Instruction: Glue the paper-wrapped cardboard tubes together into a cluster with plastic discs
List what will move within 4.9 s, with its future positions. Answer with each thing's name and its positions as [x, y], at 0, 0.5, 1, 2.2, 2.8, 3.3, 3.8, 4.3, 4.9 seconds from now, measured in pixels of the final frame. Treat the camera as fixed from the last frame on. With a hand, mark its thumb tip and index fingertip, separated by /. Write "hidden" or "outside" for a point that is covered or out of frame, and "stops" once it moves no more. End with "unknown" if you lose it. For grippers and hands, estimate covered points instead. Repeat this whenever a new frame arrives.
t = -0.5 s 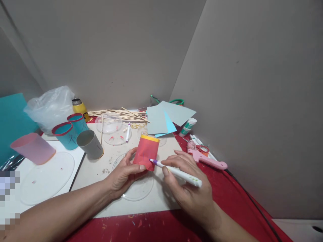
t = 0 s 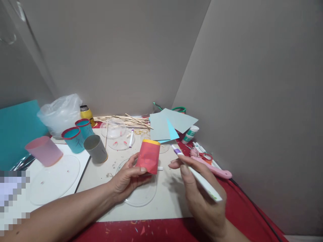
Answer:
red paper-wrapped tube with yellow rim: [149, 157] [156, 165] [159, 168] [158, 159] [157, 160] [159, 162] [160, 160] [155, 153] [154, 158]
white marker with purple tip: [196, 174] [193, 159] [190, 167] [195, 160] [197, 162] [192, 165] [197, 167] [213, 163] [205, 162]
left hand: [148, 170]/[145, 153] [153, 184]/[148, 154] [155, 183]/[146, 153] [146, 162]/[149, 156] [153, 178]/[143, 152] [148, 179]/[141, 152] [147, 165]/[148, 154] [149, 170]/[141, 152] [150, 179]/[141, 152]
right hand: [181, 168]/[179, 157] [180, 157]/[179, 149] [175, 161]/[172, 158] [178, 155]/[178, 151] [177, 157]/[179, 152] [173, 162]/[175, 154] [175, 161]/[178, 157] [199, 154]/[196, 148] [193, 156]/[190, 146]

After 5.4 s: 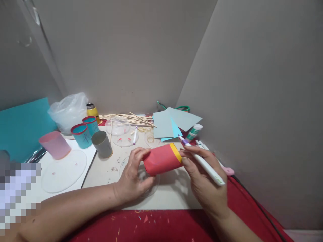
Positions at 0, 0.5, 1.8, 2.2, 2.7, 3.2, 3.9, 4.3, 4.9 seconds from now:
red paper-wrapped tube with yellow rim: [162, 159] [164, 155] [167, 154] [164, 155] [162, 156] [161, 161] [158, 181] [159, 178] [101, 105]
white marker with purple tip: [202, 161] [210, 163] [215, 158] [209, 157] [204, 157] [193, 164] [180, 179] [209, 171] [203, 166]
left hand: [151, 175]/[151, 151] [158, 175]/[141, 141] [148, 159]/[143, 143] [153, 165]/[144, 144] [153, 173]/[146, 146] [157, 172]/[149, 147] [166, 192]/[163, 161] [167, 186]/[163, 163] [108, 102]/[104, 99]
right hand: [180, 156]/[183, 149] [183, 155]/[186, 150] [190, 151]/[190, 148] [186, 152]/[186, 147] [182, 156]/[183, 148] [175, 161]/[174, 156] [165, 177]/[160, 173] [188, 162]/[185, 153] [185, 161]/[178, 150]

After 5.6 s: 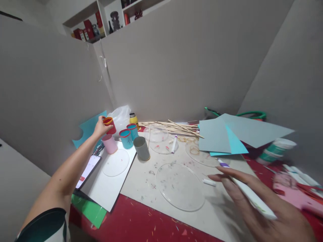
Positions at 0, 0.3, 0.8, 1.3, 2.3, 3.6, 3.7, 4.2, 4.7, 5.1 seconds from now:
white marker with purple tip: [247, 190] [259, 190] [283, 182] [321, 190] [318, 194] [284, 201] [284, 201] [284, 199] [270, 194] [258, 197]
small white marker cap: [209, 182] [209, 182] [209, 182] [212, 178] [221, 164] [210, 160] [211, 160] [214, 164] [219, 169] hidden
left hand: [112, 126]/[106, 119] [111, 123]/[105, 117] [170, 165]/[172, 160] [215, 181]/[212, 181] [227, 156]/[218, 165] [218, 155]/[208, 155] [218, 155]/[206, 155] [220, 158]/[209, 160] [225, 160]/[208, 165] [219, 159]/[219, 174]
right hand: [222, 185]/[215, 169] [233, 180]/[224, 165] [259, 172]/[250, 168] [285, 172]/[274, 169] [296, 177]/[273, 180] [255, 185]/[245, 182] [256, 186]/[247, 183] [254, 183]/[247, 180] [240, 180]/[235, 175] [231, 181]/[221, 174]

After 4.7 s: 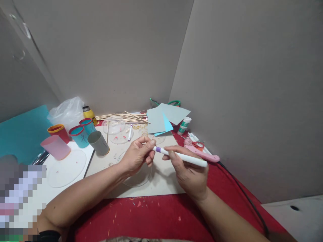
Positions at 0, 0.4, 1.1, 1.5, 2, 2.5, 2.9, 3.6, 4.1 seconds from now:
white marker with purple tip: [181, 156] [176, 160] [194, 136] [189, 139] [184, 142] stops
grey paper-wrapped tube with drawn character: [98, 143] [98, 143] [98, 143] [98, 143] [100, 145] [106, 147] [112, 145] [112, 142] [107, 143]
pink hot glue gun: [200, 152] [200, 152] [200, 152] [200, 152] [200, 152] [200, 152] [200, 152] [192, 150] [235, 132]
left hand: [158, 140]/[150, 147] [155, 140]/[157, 151] [130, 148]/[131, 140] [94, 153]/[84, 138] [106, 143]/[90, 128] [103, 136]/[106, 136] [112, 136]/[111, 134] [109, 135]/[104, 130] [111, 142]/[109, 133]
right hand: [167, 152]/[164, 149] [163, 154]/[157, 151] [191, 133]/[192, 134] [163, 143]/[161, 139] [139, 179]/[137, 154] [142, 176]/[138, 157] [175, 159]/[171, 149] [200, 154]/[194, 146] [227, 142]/[216, 142]

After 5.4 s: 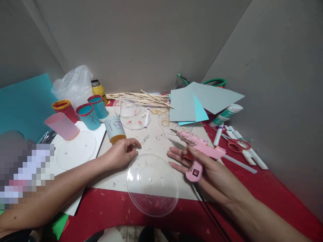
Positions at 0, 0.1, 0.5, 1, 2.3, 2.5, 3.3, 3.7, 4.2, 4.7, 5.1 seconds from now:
grey paper-wrapped tube with drawn character: [115, 128] [115, 128] [115, 128] [115, 128] [115, 128] [115, 128] [115, 128] [117, 132] [141, 136] [146, 136] [146, 138]
pink hot glue gun: [201, 149] [201, 149] [199, 147] [206, 151] [209, 149] [214, 146] [220, 146] [214, 147] [209, 149] [205, 148] [208, 149]
clear plastic disc: [152, 185] [152, 185] [153, 184] [149, 164] [152, 163] stops
left hand: [137, 151]/[141, 150] [138, 152]/[141, 150] [140, 159]/[141, 160] [130, 150]/[138, 148] [148, 171]/[140, 147] [151, 189]/[151, 156] [131, 138]/[134, 121] [121, 121]/[116, 113] [139, 117]/[134, 118] [141, 121]/[140, 122] [142, 123]/[142, 122]
right hand: [185, 145]/[180, 145] [185, 146]/[178, 146] [182, 145]/[177, 145] [189, 150]/[182, 148] [194, 146]/[187, 150] [199, 143]/[191, 148] [202, 145]/[195, 153] [197, 147]/[190, 156] [192, 147]/[183, 152] stops

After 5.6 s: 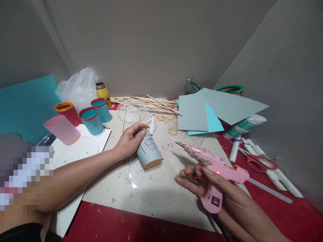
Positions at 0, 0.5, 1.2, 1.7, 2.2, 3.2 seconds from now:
grey paper-wrapped tube with drawn character: [148, 150] [148, 150] [154, 151] [156, 158] [155, 157] [153, 163]
pink hot glue gun: [219, 168] [221, 168] [227, 167] [232, 166] [231, 167] [225, 171]
left hand: [147, 131]/[149, 130] [140, 126]/[143, 121] [134, 161]/[131, 154] [146, 141]/[142, 139] [152, 143]/[142, 152] [145, 141]/[138, 156]
right hand: [202, 166]/[194, 168] [202, 167]/[198, 163] [202, 165]/[196, 154] [205, 165]/[201, 154] [205, 163]/[202, 156] [204, 174]/[200, 164]

